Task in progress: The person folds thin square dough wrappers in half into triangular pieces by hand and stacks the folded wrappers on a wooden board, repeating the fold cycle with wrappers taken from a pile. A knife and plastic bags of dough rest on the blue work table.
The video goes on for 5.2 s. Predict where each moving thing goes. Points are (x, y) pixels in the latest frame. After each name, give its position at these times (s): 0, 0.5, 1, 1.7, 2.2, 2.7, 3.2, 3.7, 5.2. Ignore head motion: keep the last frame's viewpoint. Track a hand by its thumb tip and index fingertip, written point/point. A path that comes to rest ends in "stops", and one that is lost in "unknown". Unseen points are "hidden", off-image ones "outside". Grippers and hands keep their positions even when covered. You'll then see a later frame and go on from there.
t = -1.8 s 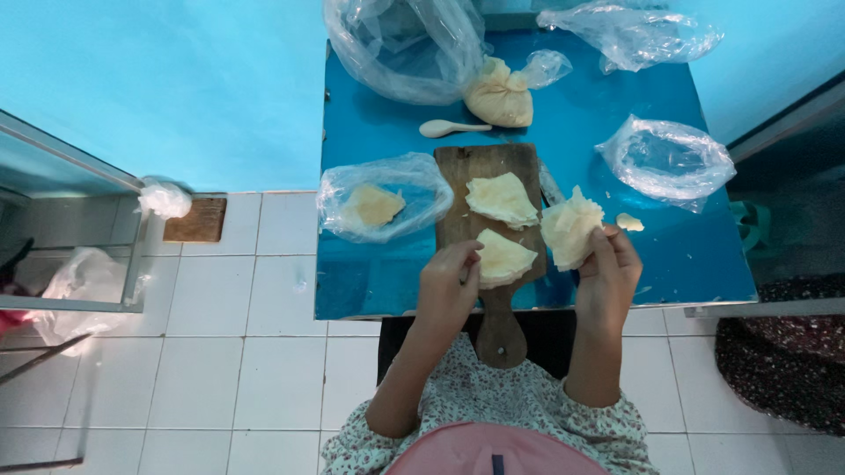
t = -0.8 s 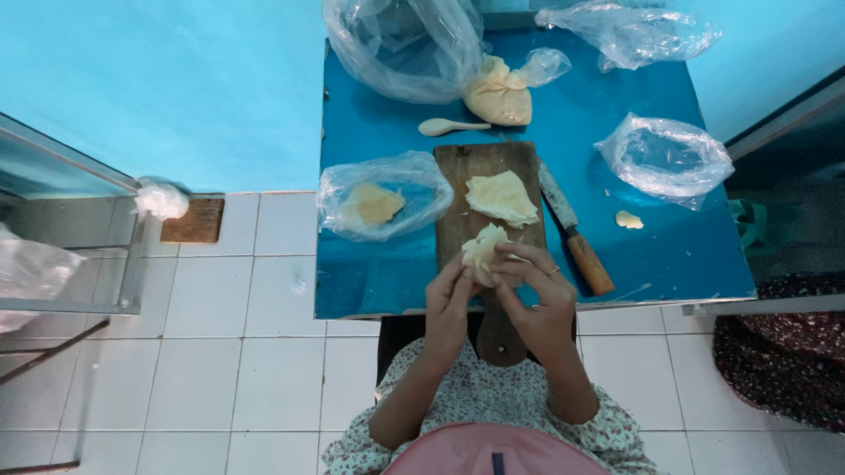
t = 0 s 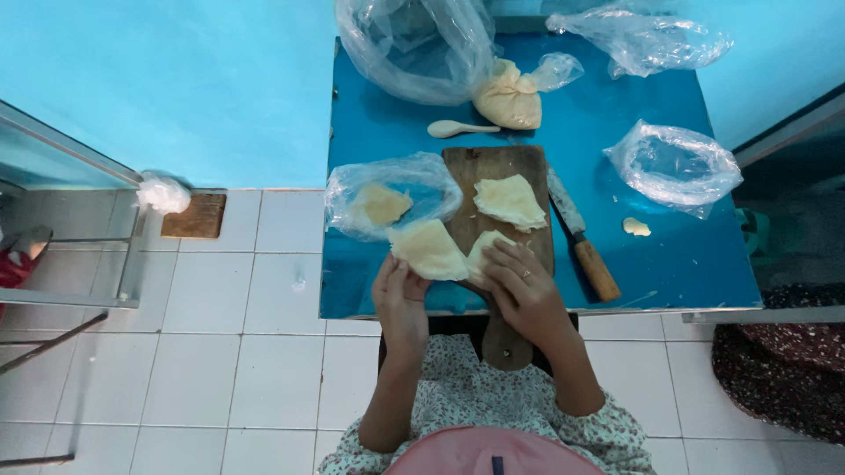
stack of dough wrappers: (429, 251) (472, 262) (464, 266) (443, 258) (464, 265) (448, 262) (453, 263) (467, 270) (492, 238)
thin dough wrapper: hidden hidden (505, 262) (492, 251) hidden hidden hidden hidden hidden
thin dough wrapper: hidden hidden hidden hidden hidden (534, 230) (501, 249) hidden hidden
left hand: (401, 262)/(406, 240) (464, 278)/(467, 257) (454, 268)/(457, 253) (420, 268)/(427, 248) (452, 281)/(457, 259) (426, 271)/(434, 251) (434, 278)/(441, 255) (445, 280)/(456, 255) (485, 247)/(480, 227)
right hand: (491, 282)/(490, 271) (481, 285)/(489, 268) (527, 255)/(522, 253) (499, 278)/(500, 264) (474, 289)/(480, 270) (552, 236)/(550, 233) (484, 288)/(492, 265) (498, 269)/(498, 262) (514, 236)/(511, 228)

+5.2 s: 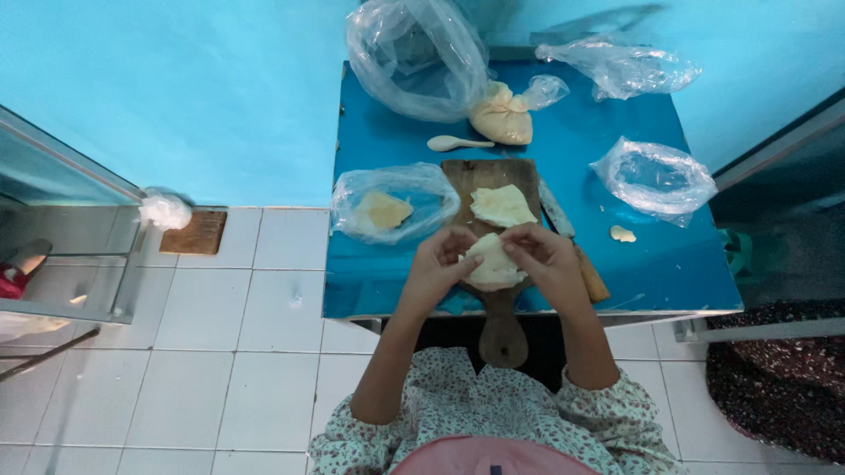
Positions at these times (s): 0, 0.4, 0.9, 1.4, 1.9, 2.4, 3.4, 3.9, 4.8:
stack of dough wrappers: (495, 269) (495, 269) (485, 263) (485, 262) (482, 266) (481, 262) (393, 173) (365, 197) (371, 209)
clear plastic bag with wrappers: (395, 203) (395, 203) (395, 203) (395, 203) (395, 203) (405, 207) (404, 188) (399, 199) (400, 219)
left hand: (481, 259)/(476, 240) (478, 259)/(471, 240) (470, 274)/(469, 249) (484, 274)/(483, 242) (388, 214)/(374, 188) (397, 188)/(381, 150) (390, 202)/(375, 187) (368, 196)/(357, 183) (358, 237)/(381, 224)
right hand: (509, 249)/(506, 241) (512, 245)/(512, 231) (489, 305)/(483, 255) (502, 304)/(492, 266) (511, 289)/(491, 256) (509, 289)/(493, 254) (412, 189)/(414, 161) (402, 228)/(380, 209) (525, 232)/(525, 214)

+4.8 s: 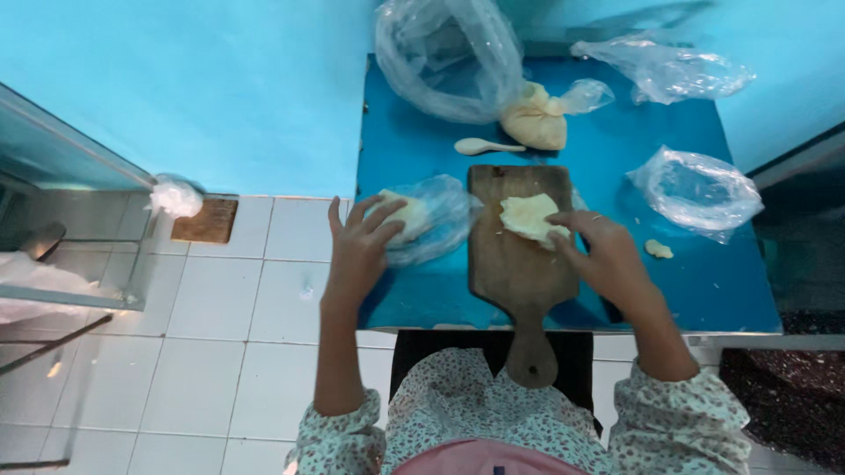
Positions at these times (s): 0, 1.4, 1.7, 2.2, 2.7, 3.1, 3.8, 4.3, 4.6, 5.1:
stack of dough wrappers: (531, 218) (504, 206) (519, 217) (522, 226) (489, 219) (477, 206) (505, 220) (506, 219) (463, 205) (452, 202)
clear plastic bag with wrappers: (420, 220) (403, 222) stops
thin dough wrapper: hidden hidden hidden hidden (570, 222) (524, 248) (524, 248) (524, 248) (524, 248) hidden
thin dough wrapper: hidden hidden hidden hidden hidden hidden (522, 229) (515, 225) (561, 208) (500, 238)
left hand: (376, 236)/(400, 224) (494, 216)/(508, 216) (496, 220)/(519, 222) (514, 245)/(521, 238) (474, 224)/(480, 212) (462, 222)/(469, 200) (501, 233)/(509, 226) (504, 235)/(508, 223) (448, 216)/(449, 201) (432, 217)/(430, 195)
right hand: (549, 237)/(550, 219) (512, 240)/(519, 221) (511, 251)/(519, 238) (519, 255)/(523, 253) (572, 225)/(569, 222) (513, 248)/(523, 236) (532, 236)/(531, 228) (524, 237)/(526, 223) (569, 219)/(570, 208) (519, 249)/(512, 239)

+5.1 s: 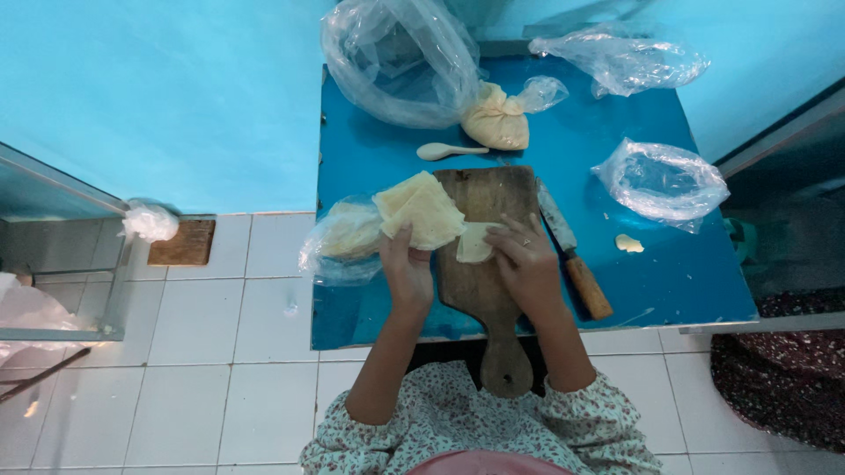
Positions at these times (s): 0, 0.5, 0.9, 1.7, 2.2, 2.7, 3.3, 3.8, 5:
stack of dough wrappers: (420, 210) (443, 211) (457, 211) (435, 205) (475, 211) (432, 206) (475, 208) (476, 207) (460, 205)
thin dough wrapper: hidden hidden hidden hidden hidden (490, 209) (486, 248) (486, 248) hidden
left hand: (405, 225)/(403, 203) (408, 221)/(432, 202) (431, 217)/(453, 202) (415, 215)/(424, 197) (454, 217)/(483, 215) (426, 219)/(435, 208) (452, 221)/(474, 211) (466, 227)/(481, 213) (428, 217)/(451, 198)
right hand: (496, 251)/(488, 242) (482, 252)/(490, 232) (475, 236)/(477, 221) (495, 255)/(483, 234) (485, 235)/(489, 218) (501, 231)/(499, 222) (472, 241)/(483, 219) (476, 228)/(485, 216) (487, 246)/(495, 228)

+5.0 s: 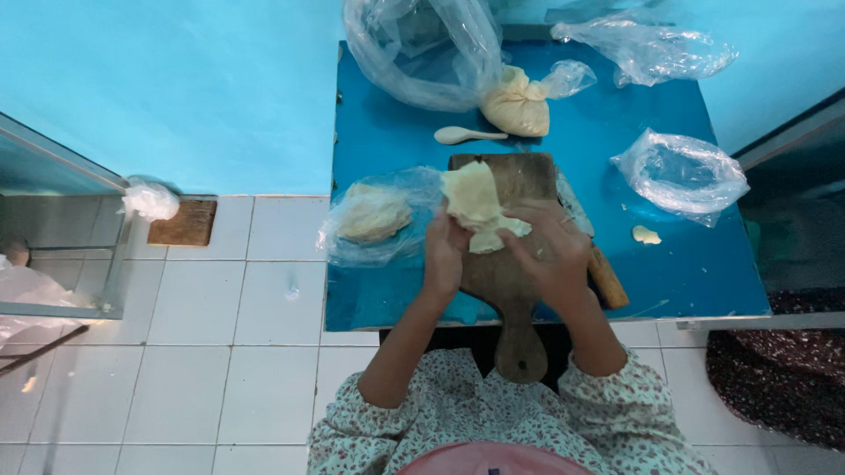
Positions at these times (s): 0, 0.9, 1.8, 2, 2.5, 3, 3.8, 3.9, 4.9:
stack of dough wrappers: (471, 193) (444, 194) (487, 196) (491, 200) (479, 203) (458, 201) (486, 195) (488, 197) (476, 194)
thin dough wrapper: hidden (527, 184) (509, 231) (509, 231) hidden hidden hidden hidden hidden
thin dough wrapper: hidden hidden hidden hidden (502, 204) (519, 197) (506, 234) (506, 234) hidden
left hand: (439, 203)/(463, 185) (442, 205)/(443, 188) (475, 218)/(490, 211) (482, 218)/(491, 209) (480, 214)/(483, 200) (452, 203)/(460, 197) (466, 213)/(473, 200) (477, 214)/(491, 205) (455, 209)/(473, 203)
right hand: (499, 234)/(509, 216) (540, 189)/(538, 180) (490, 217)/(500, 205) (496, 214)/(504, 205) (510, 211)/(507, 205) (545, 191)/(538, 186) (489, 230)/(502, 209) (487, 218)/(500, 204) (498, 229)/(507, 212)

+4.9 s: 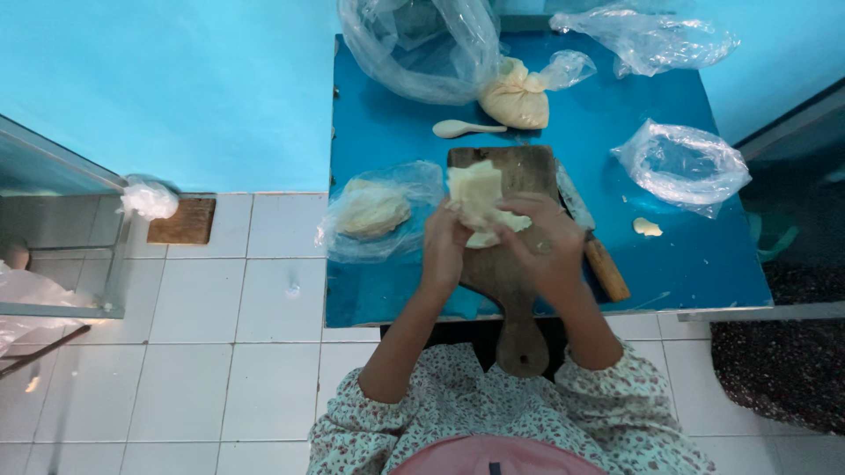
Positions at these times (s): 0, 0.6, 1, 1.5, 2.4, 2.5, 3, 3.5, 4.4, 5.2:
stack of dough wrappers: (475, 189) (469, 196) (437, 188) (482, 186) (436, 186) (434, 186) (436, 187) (446, 188) (489, 193) (432, 187)
thin dough wrapper: hidden (512, 194) (517, 184) (500, 224) (500, 224) hidden hidden hidden hidden hidden
thin dough wrapper: hidden hidden hidden hidden (532, 179) (481, 211) (479, 220) (488, 221) hidden hidden
left hand: (455, 204)/(473, 197) (446, 199)/(464, 186) (411, 205)/(420, 181) (461, 210)/(475, 193) (423, 201)/(427, 181) (417, 203)/(418, 181) (417, 207)/(422, 182) (421, 207)/(434, 182) (492, 222)/(497, 204) (412, 202)/(414, 178)
right hand: (498, 223)/(507, 206) (533, 192)/(528, 185) (522, 205)/(525, 194) (482, 221)/(496, 203) (535, 201)/(538, 190) (500, 226)/(498, 211) (485, 242)/(488, 223) (513, 246)/(498, 229) (498, 217)/(498, 208) (497, 236)/(487, 222)

